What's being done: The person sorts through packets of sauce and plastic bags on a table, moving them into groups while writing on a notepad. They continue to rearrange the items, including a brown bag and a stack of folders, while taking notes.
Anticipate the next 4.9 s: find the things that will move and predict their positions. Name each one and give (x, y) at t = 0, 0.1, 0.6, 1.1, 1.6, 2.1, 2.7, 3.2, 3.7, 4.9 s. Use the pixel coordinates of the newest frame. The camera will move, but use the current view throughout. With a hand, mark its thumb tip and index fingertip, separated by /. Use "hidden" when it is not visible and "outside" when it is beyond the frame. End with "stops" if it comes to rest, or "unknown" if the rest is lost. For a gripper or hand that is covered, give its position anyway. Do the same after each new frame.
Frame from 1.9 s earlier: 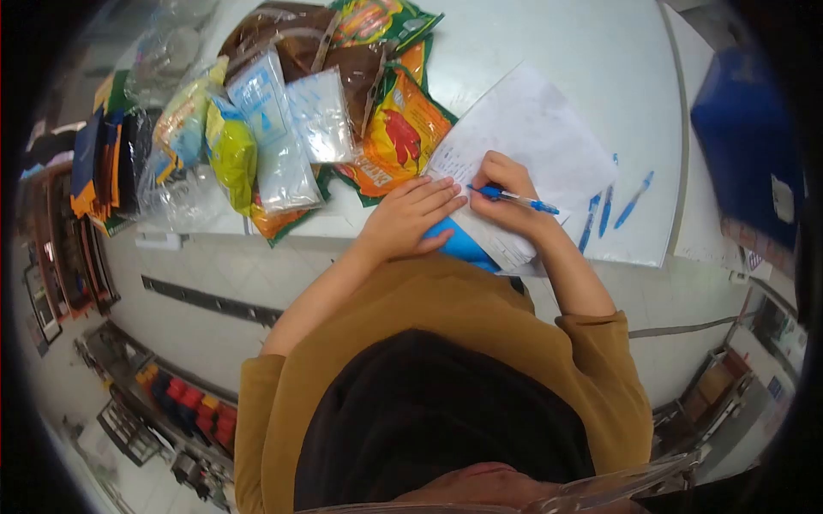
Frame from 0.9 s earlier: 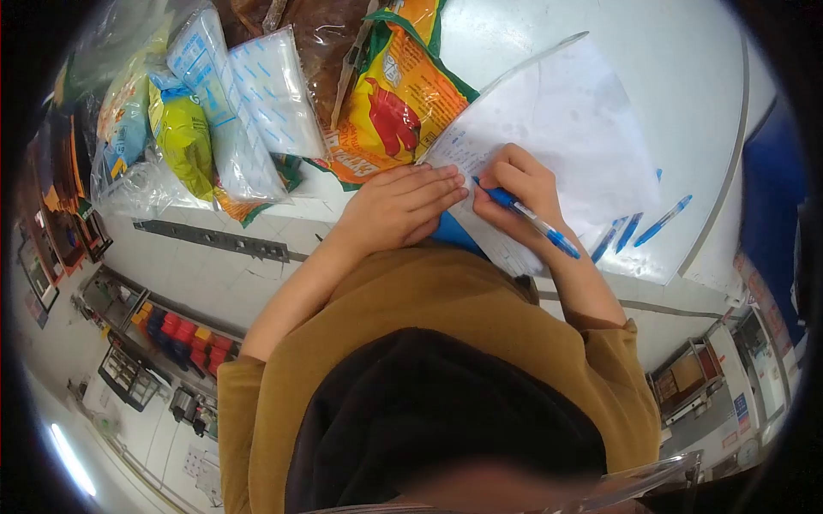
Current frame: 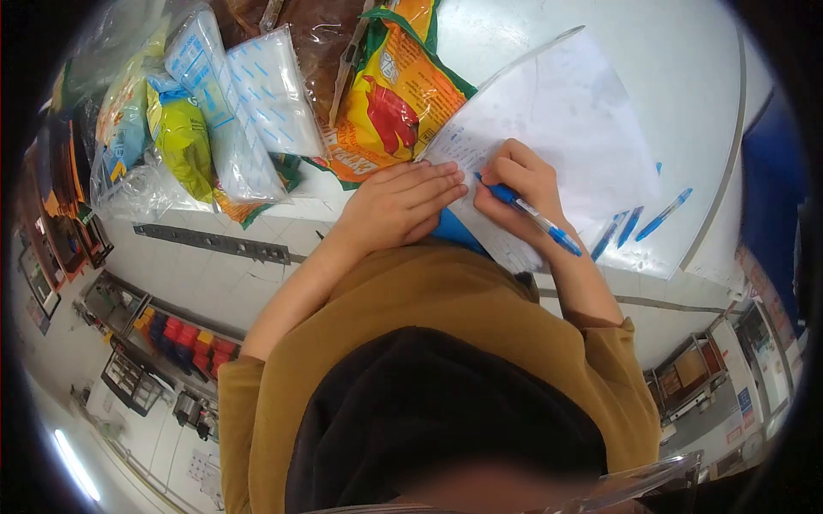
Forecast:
right hand: (483, 189)/(495, 184) (484, 188)/(495, 184) (485, 187)/(496, 184) (485, 184)/(499, 184) (489, 179)/(502, 179) (491, 179)/(504, 176) (492, 177)/(505, 176) (494, 176)/(508, 176) (494, 173)/(507, 172) (496, 170)/(508, 170)

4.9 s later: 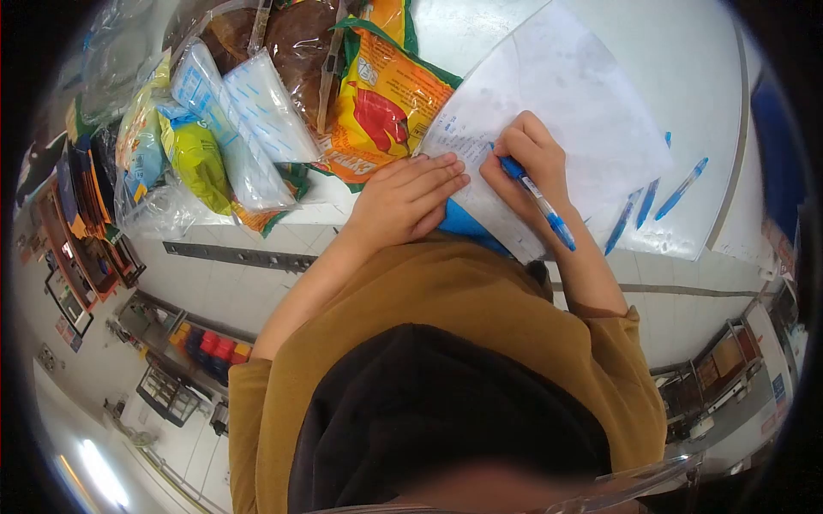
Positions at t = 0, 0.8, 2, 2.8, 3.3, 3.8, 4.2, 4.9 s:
blue ballpoint pen: (535, 194) (540, 190) (538, 194) (536, 196) (537, 198) (552, 200) (540, 196) (537, 197)
right hand: (494, 157)/(504, 155) (498, 152)/(515, 154) (490, 179)/(501, 172) (490, 178)/(504, 171) (491, 178)/(505, 170) (498, 171)/(511, 169) (494, 173)/(508, 167) (496, 166)/(509, 165)

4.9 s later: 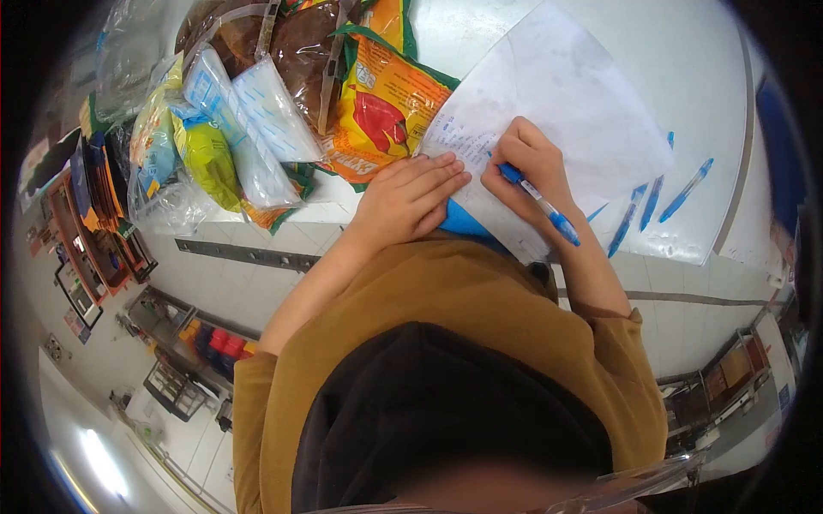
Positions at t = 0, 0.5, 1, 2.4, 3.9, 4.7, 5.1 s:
blue ballpoint pen: (535, 197) (534, 197) (552, 188) (544, 189) (554, 170) (485, 150) (487, 152)
left hand: (439, 198)/(467, 176) (439, 198)/(466, 176) (439, 199)/(466, 177) (439, 199)/(467, 176) (382, 261)/(399, 248) (94, 226)/(105, 204) (95, 218)/(105, 201)
right hand: (494, 166)/(506, 165) (493, 165)/(505, 164) (499, 162)/(514, 161) (501, 155)/(516, 157) (531, 132)/(526, 113) (484, 129)/(501, 109) (486, 128)/(508, 105)

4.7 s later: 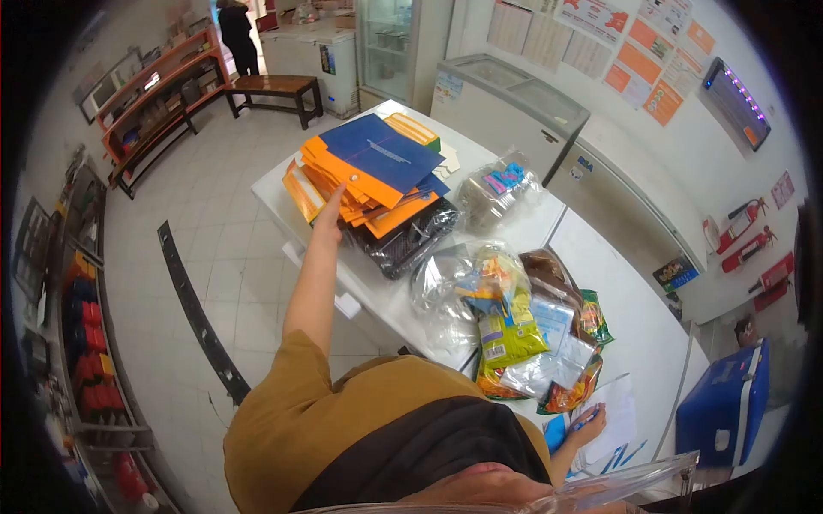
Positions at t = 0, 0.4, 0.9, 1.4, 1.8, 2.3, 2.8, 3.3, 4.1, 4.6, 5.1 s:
blue ballpoint pen: (588, 418) (586, 419) (586, 418) (589, 418) (586, 420) (587, 419) (609, 441) (611, 425) (604, 427) stops
stack of blue and orange folders: (373, 170) (372, 169) (372, 168) (335, 137) (381, 187) (382, 190) stops
left hand: (344, 181)/(345, 185) (353, 182)/(352, 187) (329, 174)/(333, 171) (274, 160)/(285, 154) (347, 196)/(347, 192) (332, 224)/(340, 221) (451, 298)/(426, 286) (574, 439)/(588, 424) stops
right hand: (594, 409)/(602, 404) (595, 409)/(604, 404) (594, 410)/(603, 404) (595, 409)/(604, 403) (594, 409)/(605, 403) (595, 411)/(604, 404) (613, 427)/(611, 420) (596, 428)/(597, 425) stops

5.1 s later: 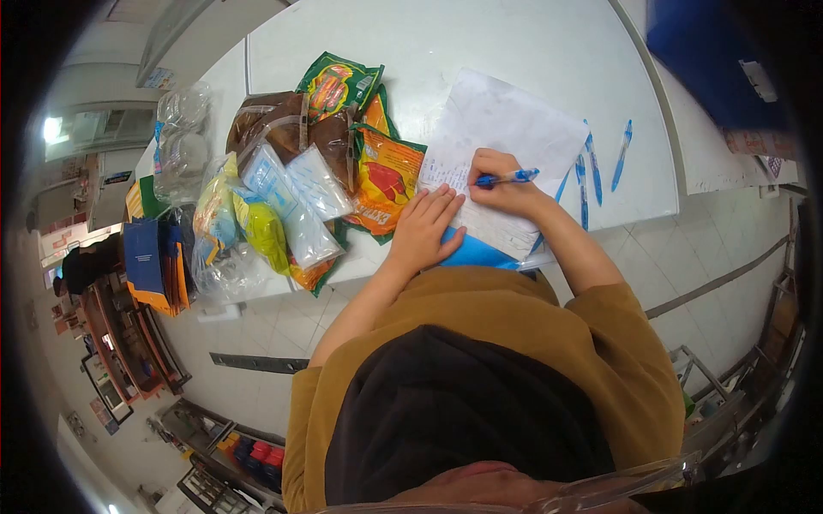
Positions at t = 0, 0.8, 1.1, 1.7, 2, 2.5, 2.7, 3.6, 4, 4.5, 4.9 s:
blue ballpoint pen: (505, 179) (501, 183) (501, 181) (509, 178) (507, 179) (509, 177) (505, 183) (590, 158) (557, 166) (384, 136) (383, 172)
right hand: (473, 190)/(477, 184) (471, 191)/(477, 184) (470, 189)/(477, 182) (477, 181)/(483, 177) (475, 182)/(481, 177) (475, 182)/(481, 176) (475, 180)/(481, 176) (567, 167)/(576, 134) (544, 174)/(554, 129) (397, 126)/(383, 102) (284, 240)/(281, 193)

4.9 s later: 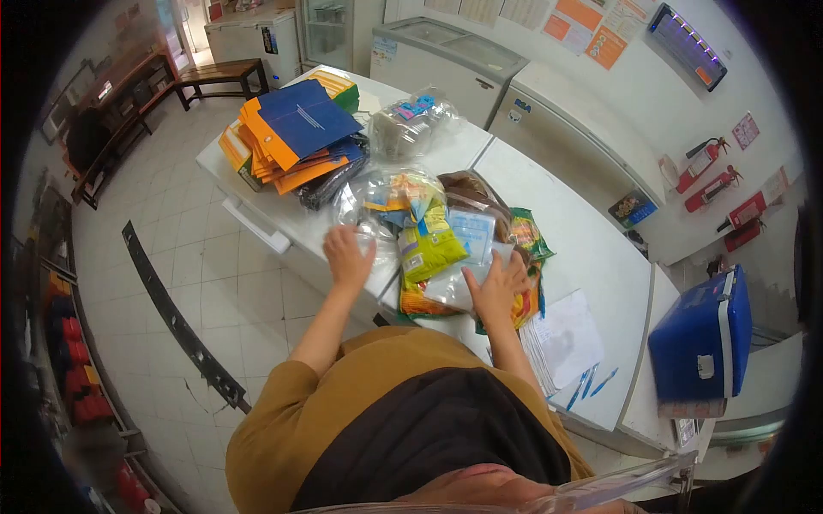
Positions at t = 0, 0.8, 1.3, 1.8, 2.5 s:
left hand: (374, 243)/(352, 229) (361, 277)/(358, 272) (362, 265)/(367, 254) (358, 276)/(361, 262) (377, 258)/(363, 251)
right hand: (464, 273)/(496, 253) (387, 255)/(383, 234) (384, 260)/(384, 245) (388, 225)/(384, 216) (373, 247)/(365, 230)

